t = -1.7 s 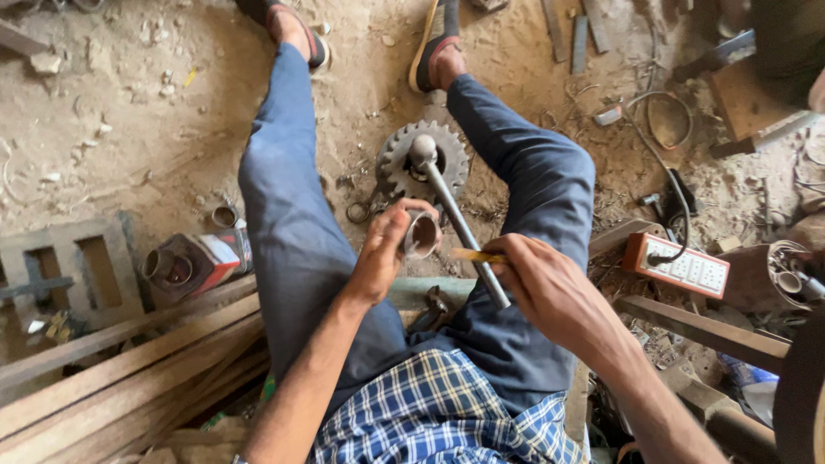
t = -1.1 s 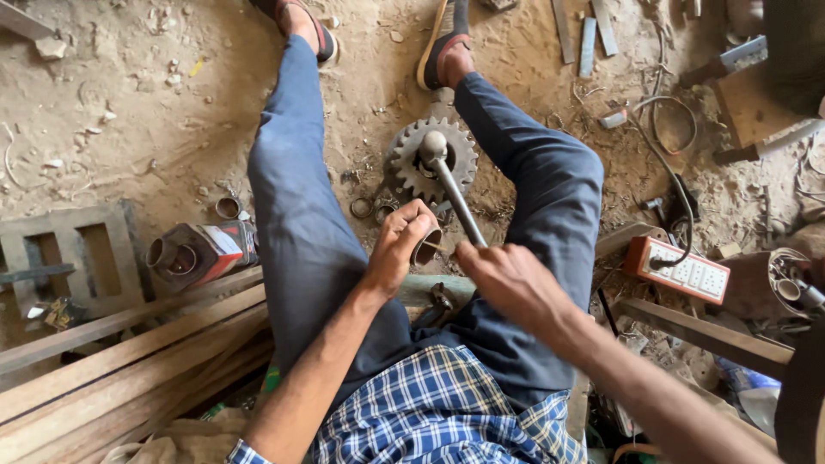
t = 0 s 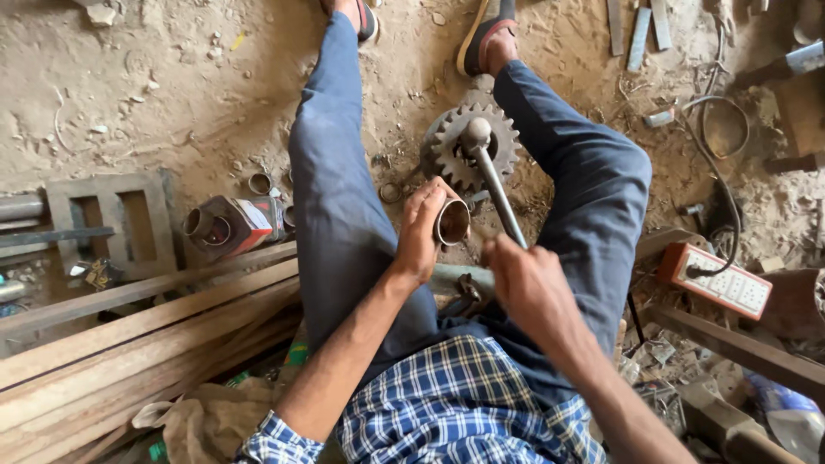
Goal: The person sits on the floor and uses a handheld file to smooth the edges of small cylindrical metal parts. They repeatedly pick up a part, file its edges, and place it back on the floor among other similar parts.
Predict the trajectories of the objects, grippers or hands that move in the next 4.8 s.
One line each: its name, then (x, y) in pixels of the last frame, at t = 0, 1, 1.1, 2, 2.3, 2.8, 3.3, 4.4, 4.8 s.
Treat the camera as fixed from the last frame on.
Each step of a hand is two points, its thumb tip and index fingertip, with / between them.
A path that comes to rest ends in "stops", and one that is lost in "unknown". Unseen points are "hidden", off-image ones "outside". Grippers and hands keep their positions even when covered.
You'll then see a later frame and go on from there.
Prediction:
flat yellow rusty file blade: (496, 247) (489, 256) (493, 251) (495, 227) (491, 229) (492, 228) (479, 238) hidden hidden
short metal pipe ring: (451, 222) (451, 241) (448, 235) (463, 238) (463, 238) (465, 243) (453, 254) (441, 277) (446, 289)
left hand: (437, 192)/(454, 212) (448, 209)/(463, 232) (441, 202)/(458, 222) (466, 226)/(469, 220) (467, 223)/(474, 225) (463, 215)/(469, 230) (454, 221)/(457, 250) (446, 243)/(452, 264) (467, 269)/(470, 282)
right hand: (487, 257)/(486, 274) (499, 266)/(510, 246) (503, 266)/(505, 244) (491, 236)/(496, 231) (491, 237)/(496, 233) (482, 240)/(490, 235) (475, 247)/(484, 243) (470, 278)/(479, 271) (475, 323)/(465, 312)

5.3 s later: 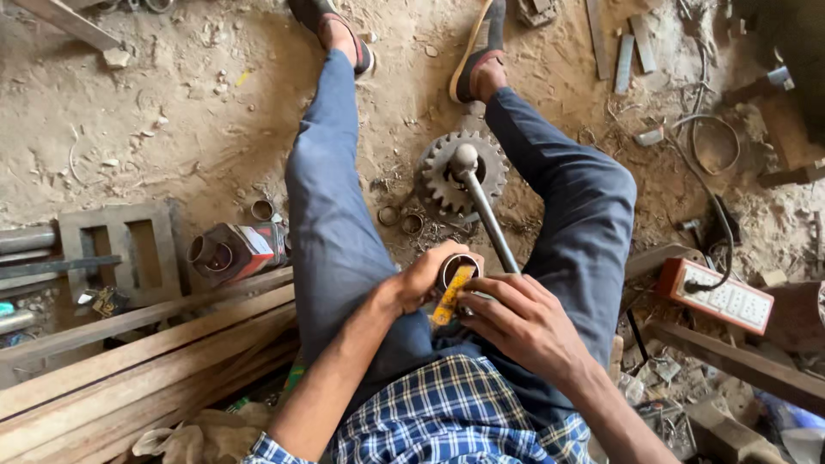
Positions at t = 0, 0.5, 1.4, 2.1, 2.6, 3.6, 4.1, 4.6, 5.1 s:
flat yellow rusty file blade: (452, 295) (468, 306) (466, 303) (472, 269) (471, 274) (481, 270) (590, 224) (586, 221) (581, 222)
short metal pipe ring: (459, 273) (470, 282) (472, 279) (463, 263) (456, 257) (450, 239) (290, 225) (170, 269) (192, 258)
left hand: (468, 242)/(472, 274) (479, 256)/(485, 284) (472, 254)/(477, 277) (455, 239)/(471, 250) (448, 244)/(465, 237) (447, 236)/(457, 234) (315, 230)/(265, 214) (187, 261)/(152, 259) (211, 256)/(192, 254)
right hand: (471, 324)/(465, 296) (490, 323)/(472, 303) (484, 294)/(479, 292) (473, 272)/(480, 266) (475, 280)/(480, 269) (474, 280)/(482, 279) (590, 235)/(600, 243) (587, 232)/(593, 239) (582, 233)/(589, 240)

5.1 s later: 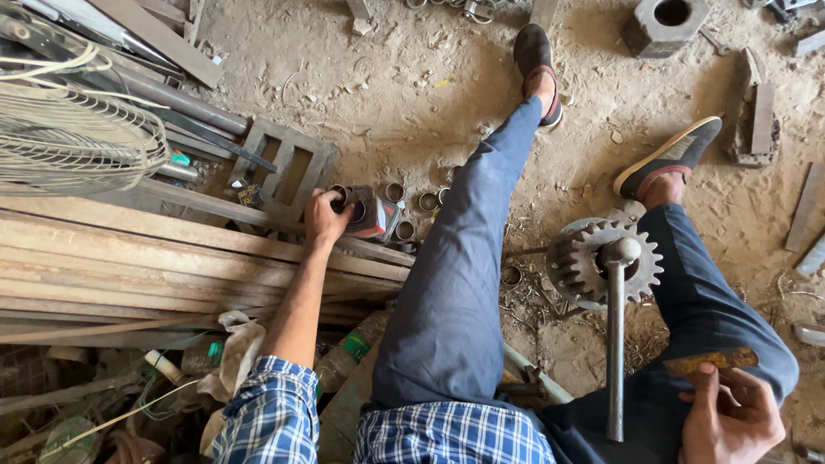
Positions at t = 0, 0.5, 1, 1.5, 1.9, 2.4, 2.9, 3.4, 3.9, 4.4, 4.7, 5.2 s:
flat yellow rusty file blade: (710, 362) (711, 362) (710, 359) (712, 356) (714, 358) (714, 358) (714, 357) (716, 357) (714, 354) (715, 356) (717, 354) (713, 342)
short metal pipe ring: (338, 198) (347, 210) (339, 208) (351, 205) stops
left hand: (351, 204)/(340, 196) (356, 226)/(352, 214) (352, 219)/(329, 189) (359, 220)/(351, 190) (362, 217)/(348, 187) (368, 219)/(356, 189) (367, 216)/(355, 191) (367, 216)/(355, 190) (368, 214)/(352, 185) (371, 211)/(349, 180) (368, 221)/(318, 185) (424, 251)/(423, 231)
right hand: (706, 374)/(709, 384) (706, 373)/(711, 384) (705, 372)/(712, 380) (707, 368)/(716, 376) (710, 369)/(717, 376) (710, 369)/(715, 377) (709, 365)/(714, 371) (712, 365)/(716, 371) (710, 362)/(714, 368) (711, 364)/(717, 369) (714, 361)/(720, 367) (708, 349)/(710, 359)

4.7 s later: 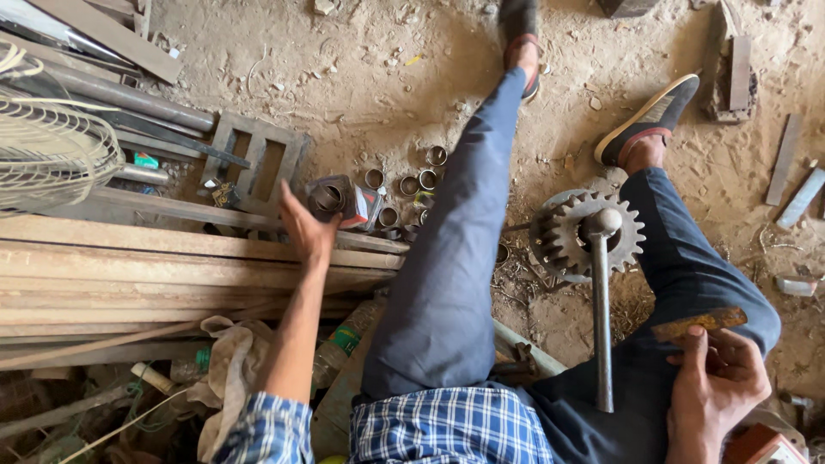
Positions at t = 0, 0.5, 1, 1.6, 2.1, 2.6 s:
flat yellow rusty file blade: (699, 324) (695, 311) (688, 299) (705, 319) (722, 347) (614, 338)
short metal pipe ring: hidden (407, 227) (414, 222) (392, 204) (504, 252) (601, 308)
left hand: (342, 212)/(285, 179) (405, 238)/(403, 218) (415, 229)/(414, 229) (374, 207)/(388, 189) (469, 265)/(511, 222) (594, 346)/(612, 283)
right hand: (696, 330)/(702, 336) (690, 318)/(692, 328) (685, 307)/(704, 312) (701, 327)/(707, 337) (712, 354)/(716, 354) (621, 359)/(636, 352)

